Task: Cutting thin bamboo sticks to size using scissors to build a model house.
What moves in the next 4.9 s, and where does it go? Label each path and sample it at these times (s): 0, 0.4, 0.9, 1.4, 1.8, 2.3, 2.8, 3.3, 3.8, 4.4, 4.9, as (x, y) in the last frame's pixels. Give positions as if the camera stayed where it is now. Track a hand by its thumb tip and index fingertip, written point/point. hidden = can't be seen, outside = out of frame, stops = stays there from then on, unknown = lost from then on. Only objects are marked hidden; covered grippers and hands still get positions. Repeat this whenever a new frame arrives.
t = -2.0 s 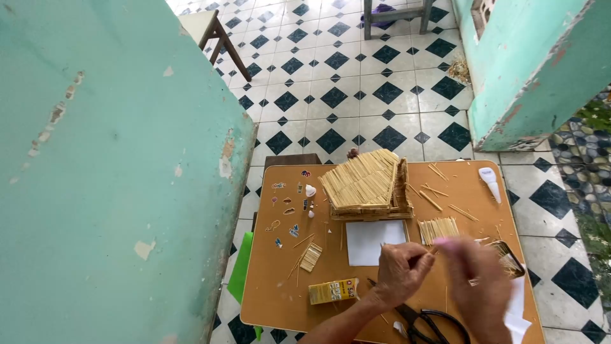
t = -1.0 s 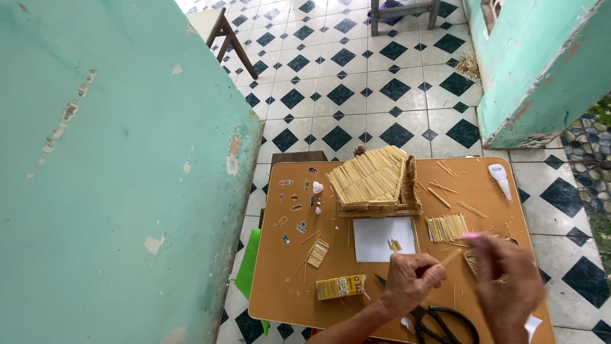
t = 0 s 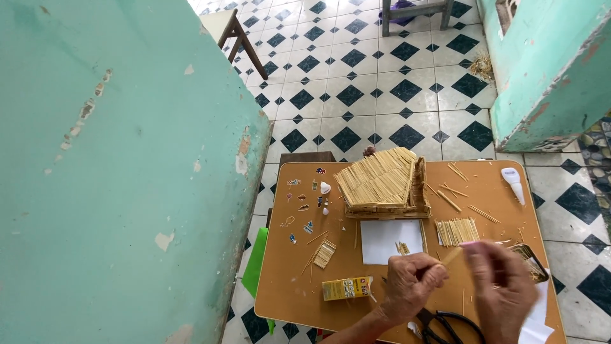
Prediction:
small pink block: (472, 247) (474, 250) (432, 249) (459, 230) (463, 231) (487, 250) (477, 256) (463, 260) (443, 267) (475, 262) (461, 274)
narrow strip of bamboo sticks: (450, 257) (441, 252) (438, 252) (436, 251) (437, 255) (439, 263) (444, 273) (452, 281) (428, 265) (402, 248) (389, 244)
left hand: (445, 265)/(446, 273) (438, 263)/(439, 273) (437, 261)/(442, 263) (431, 258)/(429, 266) (427, 259)/(426, 267) (433, 272)/(433, 278) (435, 273)/(426, 276) (444, 285)/(435, 290) (439, 278)/(441, 284) (401, 259)/(405, 268) (389, 255)/(392, 263)
right hand: (470, 250)/(476, 246) (474, 257)/(495, 249) (439, 257)/(438, 246) (459, 238)/(460, 227) (469, 235)/(467, 228) (497, 256)/(495, 238) (475, 252)/(481, 246) (466, 260)/(469, 251) (442, 273)/(443, 261) (469, 269)/(474, 259) (455, 272)/(465, 264)

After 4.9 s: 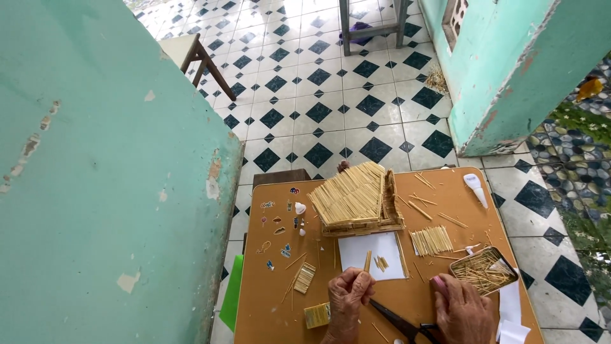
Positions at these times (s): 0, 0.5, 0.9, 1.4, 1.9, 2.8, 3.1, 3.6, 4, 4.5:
small pink block: (439, 285) (438, 282) (444, 284) (453, 288) stops
narrow strip of bamboo sticks: (368, 263) (361, 264) (362, 265) (357, 268) (359, 268) (361, 267) (364, 267) (369, 264) (372, 266) (354, 263)
short bamboo stick piece: hidden hidden hidden hidden hidden hidden (382, 260) (376, 270) (378, 275) (397, 273)
left hand: (368, 274)/(372, 282) (361, 275)/(367, 283) (362, 276)/(368, 284) (358, 278)/(364, 286) (359, 279)/(365, 285) (362, 276)/(367, 285) (366, 275)/(371, 284) (371, 274)/(376, 284) (374, 277)/(379, 287) (356, 274)/(363, 282)
right hand: (434, 283)/(442, 274) (440, 292)/(445, 275) (402, 275)/(404, 267) (380, 258)/(390, 260) (380, 256)/(396, 258) (385, 259)/(385, 246) (389, 263)/(384, 255) (381, 271)/(375, 274) (381, 273)/(375, 264) (401, 282)/(399, 273)

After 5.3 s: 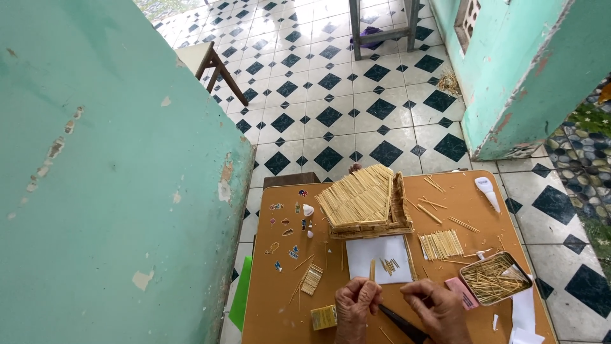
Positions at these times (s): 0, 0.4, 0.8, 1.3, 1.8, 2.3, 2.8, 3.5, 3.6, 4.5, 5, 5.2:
narrow strip of bamboo sticks: (372, 271) (384, 278) (384, 273) (387, 272) (386, 275) (381, 274) (388, 274) (393, 276) (393, 275) (389, 273) (388, 270) (387, 268)
short bamboo stick piece: (402, 290) hidden hidden hidden hidden (385, 276) hidden hidden hidden hidden hidden hidden
left hand: (374, 283)/(380, 291) (384, 287)/(389, 293) (386, 281)/(388, 286) (388, 285)/(393, 293) (391, 289)/(392, 291) (384, 285)/(388, 289) (392, 288)/(394, 293) (397, 289)/(401, 295) (398, 289)/(401, 296) (396, 286)/(401, 292) (391, 277)/(395, 285) (391, 276)/(394, 282)
right hand: (403, 298)/(402, 291) (389, 282)/(380, 280) (386, 277)/(381, 280) (389, 276)/(385, 279) (388, 279)/(382, 282) (388, 282)/(390, 283) (394, 282)/(395, 289) (395, 287)/(399, 288) (396, 288)/(401, 288) (395, 284)/(400, 286) (389, 276)/(397, 279) (391, 272)/(396, 278)

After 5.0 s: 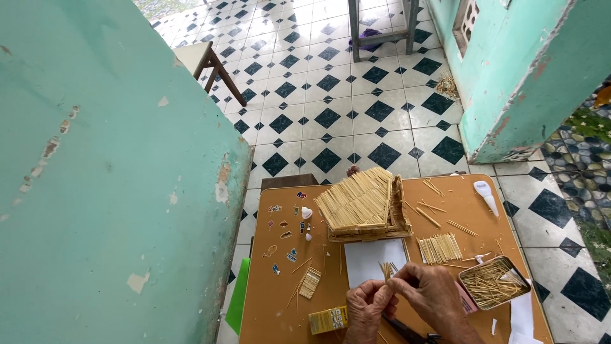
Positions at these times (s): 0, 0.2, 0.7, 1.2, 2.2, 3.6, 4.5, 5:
narrow strip of bamboo sticks: (388, 274) (386, 273) (383, 268) (369, 264) (374, 271) (385, 282) (386, 278) (388, 276)
left hand: (391, 282)/(395, 290) (391, 281)/(394, 287) (384, 278)/(389, 281) (373, 273)/(378, 278) (379, 285)/(384, 290) (389, 296)/(391, 303) (393, 290)/(392, 298) (393, 289)/(394, 296)
right hand: (389, 281)/(397, 284) (391, 277)/(396, 283) (387, 273)/(393, 277) (390, 271)/(393, 275) (400, 273)/(391, 269) (391, 290)/(390, 298) (391, 288)/(392, 293) (393, 286)/(395, 288)

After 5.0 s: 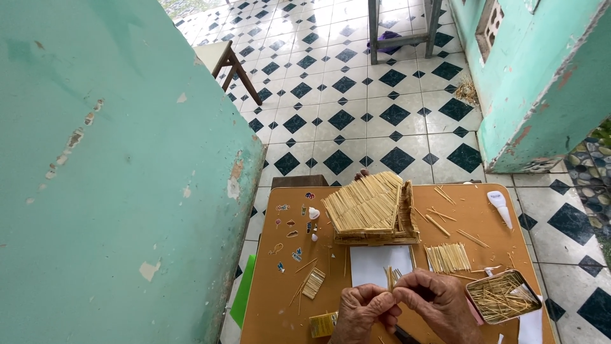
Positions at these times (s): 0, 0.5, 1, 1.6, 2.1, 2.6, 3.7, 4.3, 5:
narrow strip of bamboo sticks: (390, 281) (392, 279) (393, 279) (392, 278) (392, 275) (391, 276) (395, 279) (406, 281) (399, 283)
left hand: (396, 294)/(396, 301) (397, 293)/(398, 299) (399, 291)/(399, 299) (396, 290)/(398, 298) (396, 287)/(398, 293) (394, 286)/(396, 290) (401, 290)/(403, 295) (389, 302)/(406, 305) (403, 304)/(405, 303)
right hand: (395, 291)/(397, 294) (397, 289)/(400, 292) (397, 290)/(400, 291) (396, 288)/(400, 290) (396, 284)/(400, 288) (406, 279)/(396, 284) (394, 284)/(401, 290) (401, 287)/(408, 296) (392, 291)/(401, 296)

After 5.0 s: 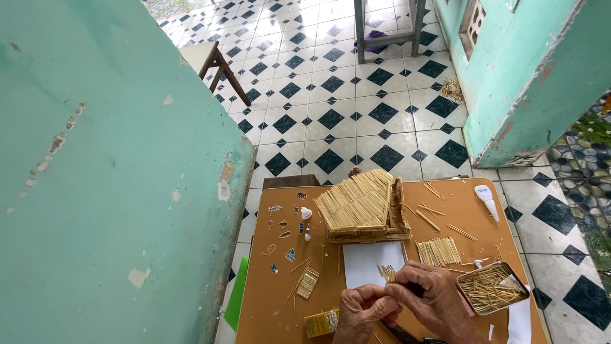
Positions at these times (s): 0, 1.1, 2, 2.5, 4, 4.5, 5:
narrow strip of bamboo sticks: (391, 278) (387, 282) (388, 280) (392, 280) (405, 260) (407, 263) (401, 257)
left hand: (396, 299)/(398, 297) (392, 296)/(394, 298) (391, 291)/(393, 292) (395, 291)/(399, 298) (394, 277)/(414, 277) (394, 293)/(410, 285) (400, 280)/(406, 272)
right hand: (384, 287)/(393, 291) (397, 296)/(393, 288) (395, 294)/(393, 285) (391, 291)/(387, 277) (398, 261)/(397, 268) (402, 274)/(400, 270) (392, 270)/(394, 265)

